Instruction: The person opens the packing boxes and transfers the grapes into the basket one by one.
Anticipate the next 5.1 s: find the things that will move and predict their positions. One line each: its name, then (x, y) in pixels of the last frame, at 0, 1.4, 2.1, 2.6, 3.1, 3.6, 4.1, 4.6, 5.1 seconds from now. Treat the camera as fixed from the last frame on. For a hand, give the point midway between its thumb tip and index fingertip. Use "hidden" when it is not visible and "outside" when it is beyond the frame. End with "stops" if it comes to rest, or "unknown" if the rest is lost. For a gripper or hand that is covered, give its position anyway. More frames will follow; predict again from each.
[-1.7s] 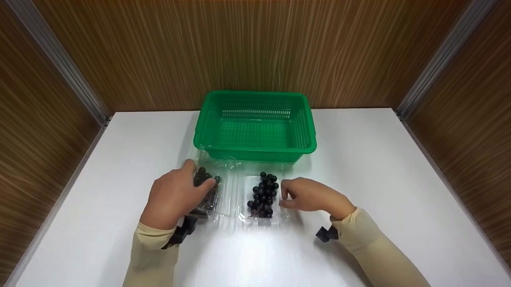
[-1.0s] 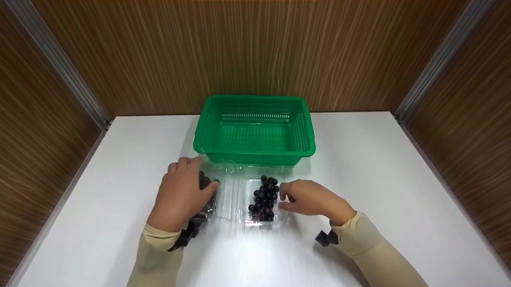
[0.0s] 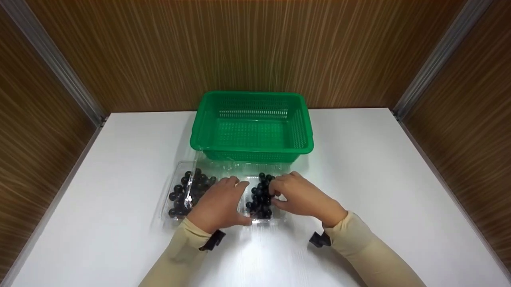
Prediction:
right hand: (279, 198) (275, 207) (275, 206) (275, 206) (278, 201) (277, 194) (280, 193) (280, 190) (281, 188)

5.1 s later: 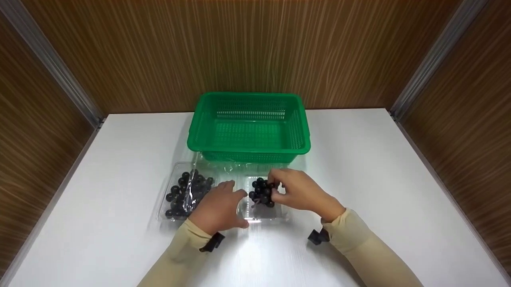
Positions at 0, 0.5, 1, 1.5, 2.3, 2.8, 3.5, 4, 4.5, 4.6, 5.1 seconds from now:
left hand: (251, 209) (251, 209) (251, 202) (250, 202) (250, 201) (251, 201) (251, 201) (251, 202) (251, 199) (251, 198) (249, 191)

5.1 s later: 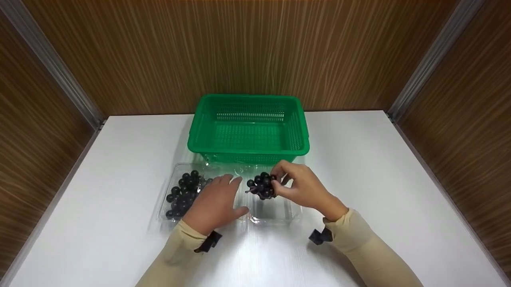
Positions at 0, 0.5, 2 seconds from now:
bunch of dark grapes: (262, 185) (262, 183) (270, 164)
left hand: (249, 191) (251, 184) (261, 164)
right hand: (277, 179) (278, 177) (286, 158)

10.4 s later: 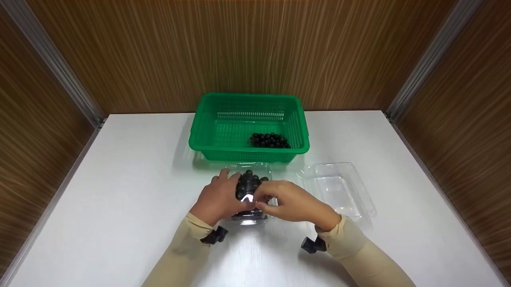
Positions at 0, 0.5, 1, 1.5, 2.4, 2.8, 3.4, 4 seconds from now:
right hand: (261, 203) (268, 195) (271, 188) (270, 178) (269, 189) (267, 190) (266, 188) (269, 203)

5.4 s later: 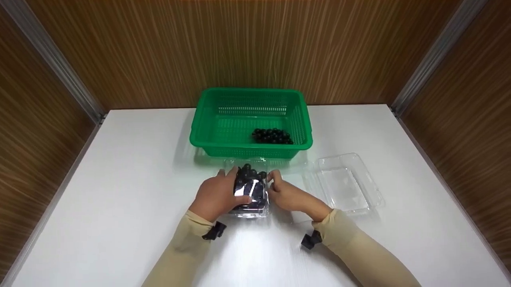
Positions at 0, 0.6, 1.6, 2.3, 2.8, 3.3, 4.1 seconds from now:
left hand: (248, 181) (247, 179) (260, 192) stops
right hand: (273, 186) (271, 184) (270, 188) (271, 189) (270, 201) (271, 205) (272, 209)

